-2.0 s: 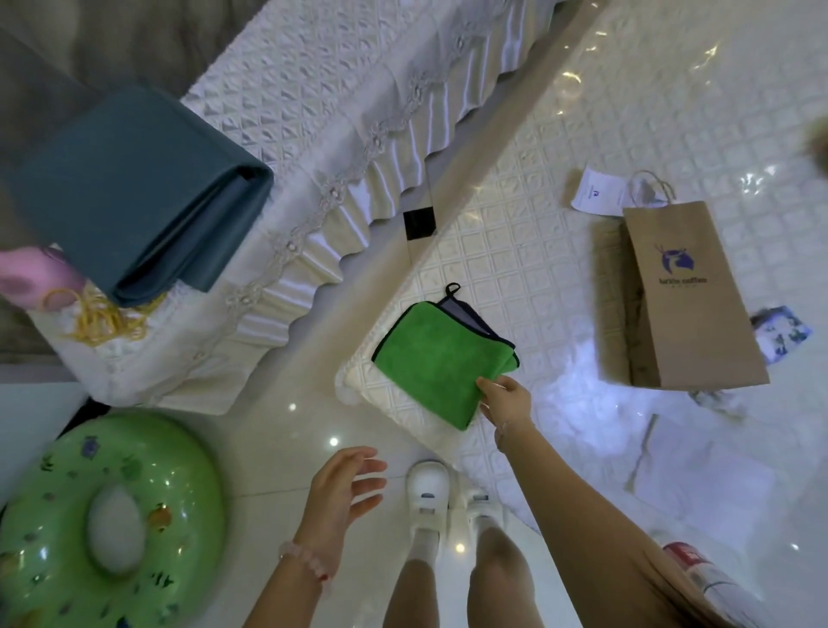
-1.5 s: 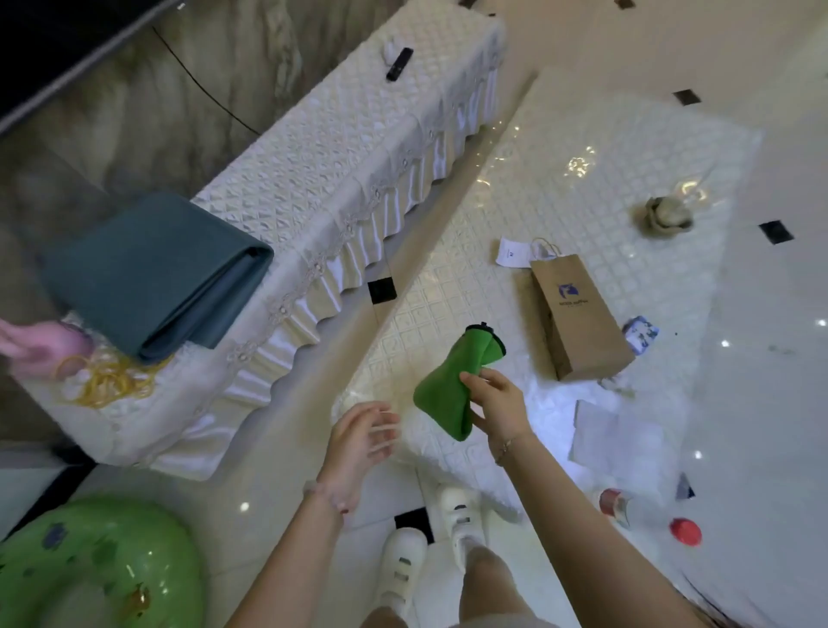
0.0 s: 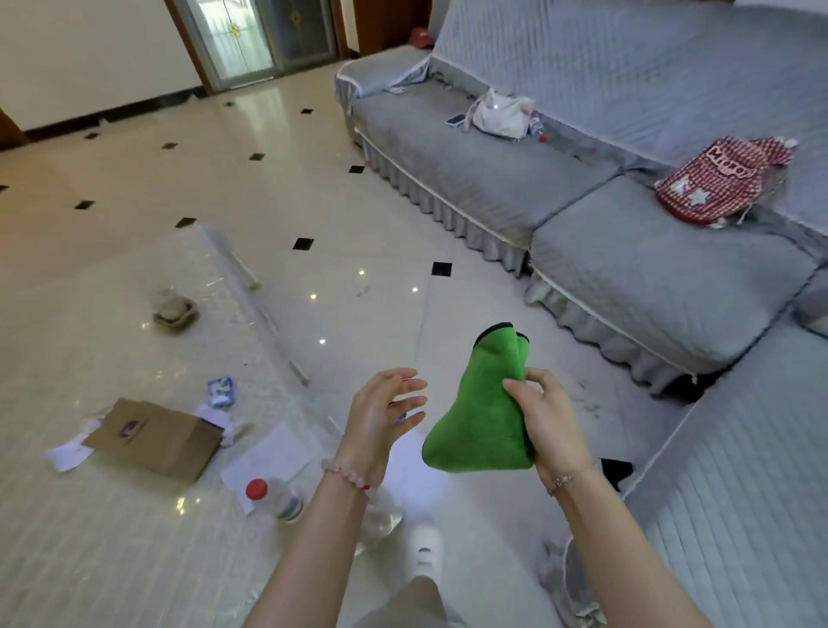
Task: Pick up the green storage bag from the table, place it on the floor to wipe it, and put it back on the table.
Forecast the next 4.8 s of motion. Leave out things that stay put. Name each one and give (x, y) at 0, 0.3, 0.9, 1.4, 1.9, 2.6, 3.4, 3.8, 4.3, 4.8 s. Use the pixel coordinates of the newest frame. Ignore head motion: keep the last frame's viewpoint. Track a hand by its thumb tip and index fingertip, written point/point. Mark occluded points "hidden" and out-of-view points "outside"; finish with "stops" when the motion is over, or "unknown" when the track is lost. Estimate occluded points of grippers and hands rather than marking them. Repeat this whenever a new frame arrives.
green folded cloth with black trim: (484, 408) (475, 317) (380, 177) (336, 117) (287, 92) (220, 61) (190, 49) (148, 48) (89, 56) (10, 71)
left hand: (404, 379)/(418, 374) (410, 287)/(421, 283) (328, 168)/(338, 164) (293, 113)/(299, 108) (252, 88)/(257, 87) (187, 63)/(192, 62) (160, 48)/(165, 49) (122, 48)/(126, 47) (56, 59)/(58, 57) outside
right hand: (503, 380)/(506, 372) (489, 294)/(487, 278) (390, 161)/(381, 145) (340, 101)/(331, 96) (289, 77)/(281, 74) (220, 48)/(213, 45) (188, 38)/(183, 38) (145, 37)/(141, 39) (83, 45)/(77, 46) (3, 61)/outside

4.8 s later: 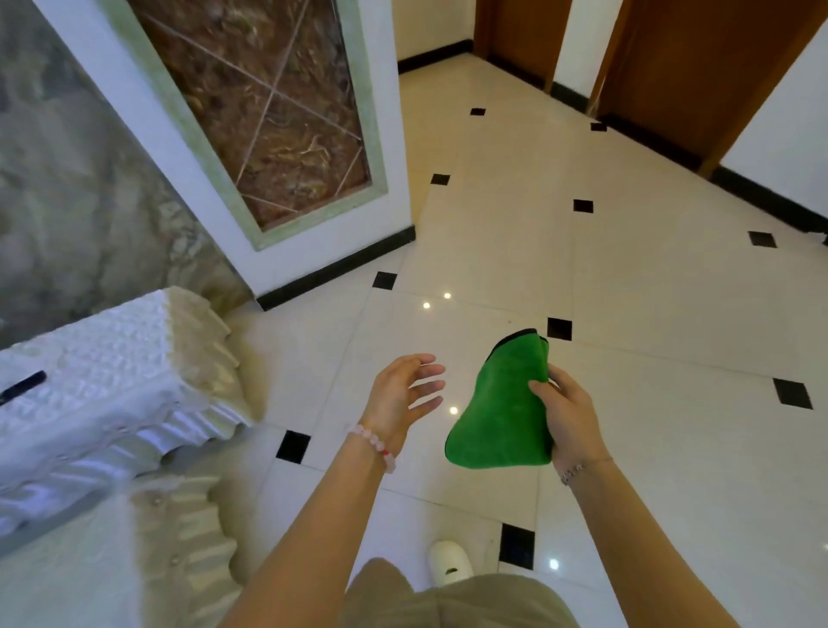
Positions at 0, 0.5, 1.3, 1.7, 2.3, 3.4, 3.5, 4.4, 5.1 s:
green folded cloth with black trim: (505, 408) (433, 298) (438, 213) (480, 203) (474, 264) (511, 250) (510, 240) (511, 223) (518, 234)
left hand: (419, 360)/(436, 359) (377, 240)/(389, 243) (411, 147)/(417, 154) (442, 158)/(447, 163) (456, 247)/(459, 248) (500, 260)/(510, 257) (500, 250)/(509, 246) (507, 237)/(513, 234) (510, 246)/(518, 243)
right hand: (533, 380)/(530, 361) (456, 277)/(462, 271) (457, 203)/(464, 207) (492, 197)/(502, 199) (467, 267)/(471, 265) (498, 266)/(503, 261) (503, 262)/(509, 258) (512, 245)/(515, 244) (516, 244)/(514, 242)

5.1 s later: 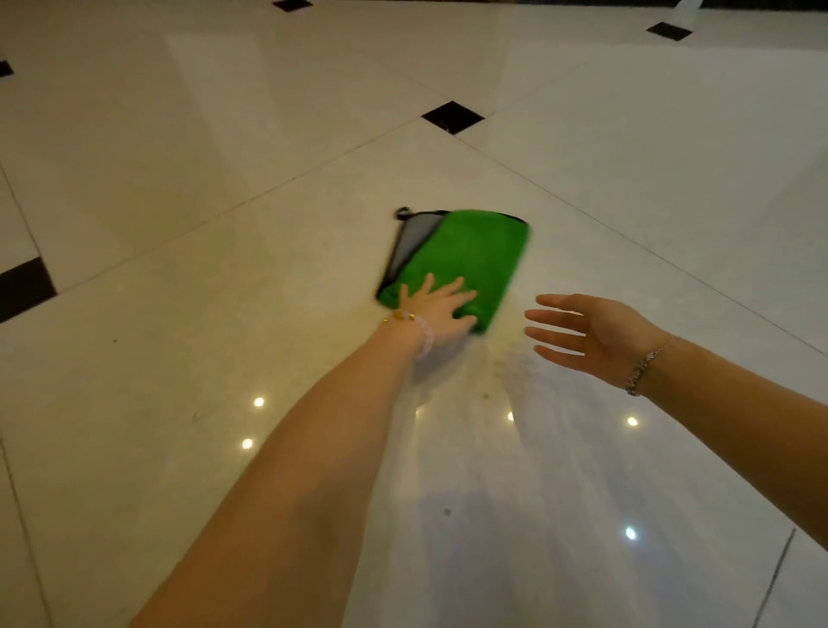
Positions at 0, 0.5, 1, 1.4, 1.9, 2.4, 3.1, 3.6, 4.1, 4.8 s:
green folded cloth with black trim: (455, 264) (320, 264) (508, 361) (538, 384) (674, 523) outside outside outside outside hidden
left hand: (477, 317)/(473, 288) (378, 303)/(345, 275) (512, 353)/(502, 350) (474, 397)/(507, 405) (643, 454)/(673, 461) outside outside outside outside outside
right hand: (551, 303)/(534, 304) (577, 329)/(552, 329) (601, 422)/(580, 404) (528, 467)/(523, 411) outside/(674, 615) outside outside outside outside unknown

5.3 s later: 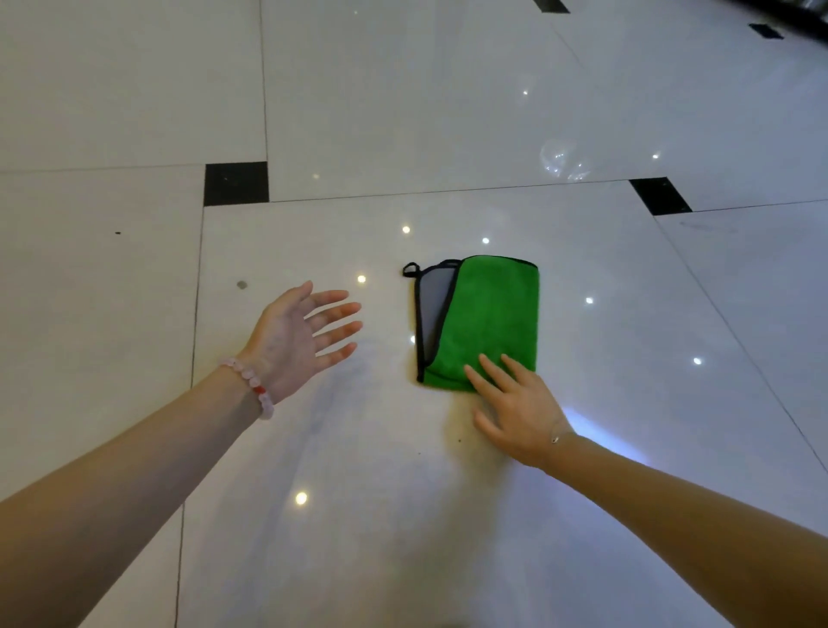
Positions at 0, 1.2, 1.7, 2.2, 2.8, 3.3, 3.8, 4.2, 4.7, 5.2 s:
green folded cloth with black trim: (481, 320) outside outside outside outside outside outside outside (23, 330) (163, 360)
left hand: (317, 285)/(350, 298) outside outside outside outside outside outside outside (15, 404)/(57, 349) (150, 412)/(176, 379)
right hand: (475, 415)/(476, 393) (75, 268)/(55, 313) (18, 218)/outside outside outside outside outside outside outside (157, 331)/(155, 350)

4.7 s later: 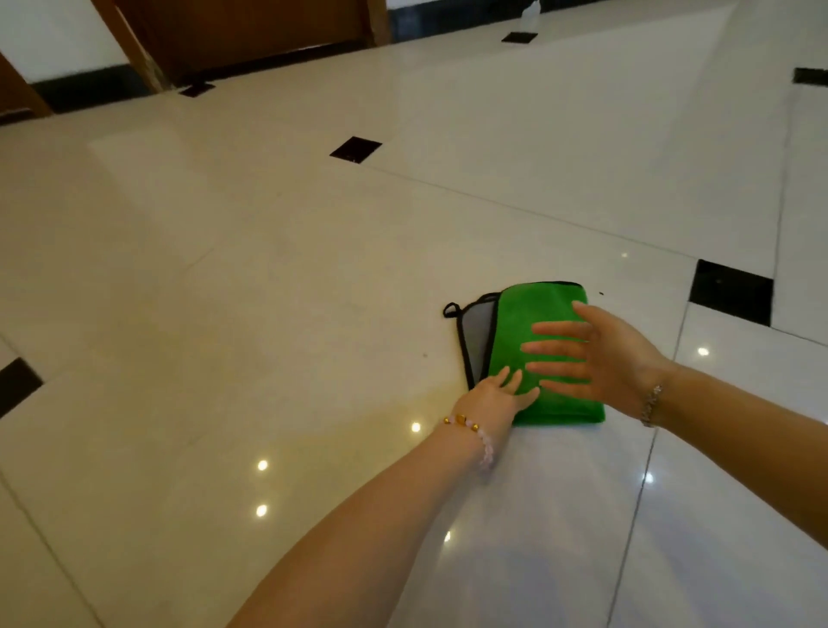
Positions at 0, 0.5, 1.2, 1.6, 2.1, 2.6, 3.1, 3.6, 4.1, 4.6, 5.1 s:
green folded cloth with black trim: (530, 350) (666, 463) (674, 430) hidden hidden hidden hidden hidden hidden hidden hidden
left hand: (498, 403)/(537, 374) (634, 507)/(663, 487) (607, 410)/(634, 413) unknown
right hand: (567, 306)/(529, 331) (697, 442)/(663, 448) (728, 485)/(694, 451) unknown

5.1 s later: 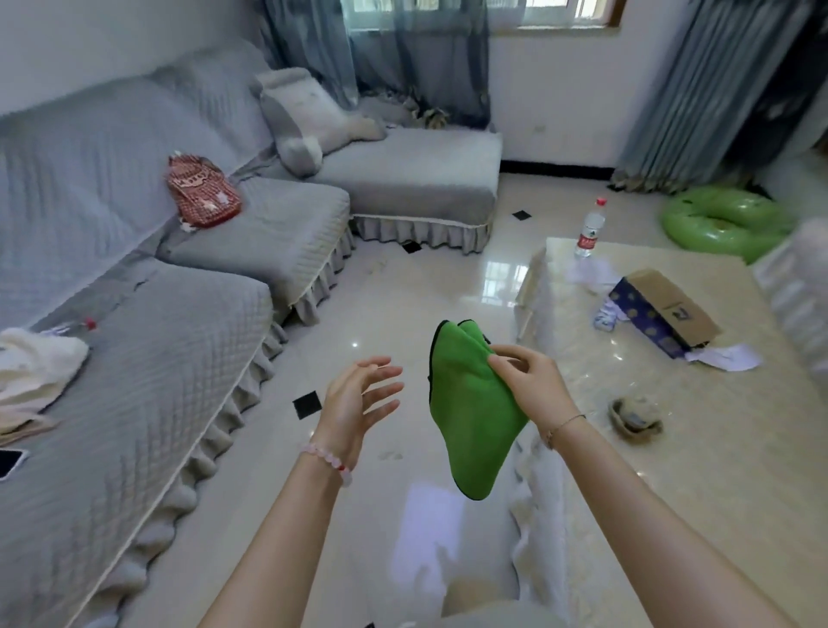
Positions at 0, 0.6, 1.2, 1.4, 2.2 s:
green folded cloth with black trim: (474, 404) (505, 266) (536, 194) (553, 168) (663, 182)
left hand: (376, 368)/(392, 359) (454, 220)/(467, 218) (514, 160)/(523, 160) (530, 139)/(538, 141) (642, 139)/(647, 141)
right hand: (489, 355)/(482, 348) (519, 235)/(517, 234) (553, 171)/(555, 172) (567, 154)/(571, 152) (677, 177)/(680, 178)

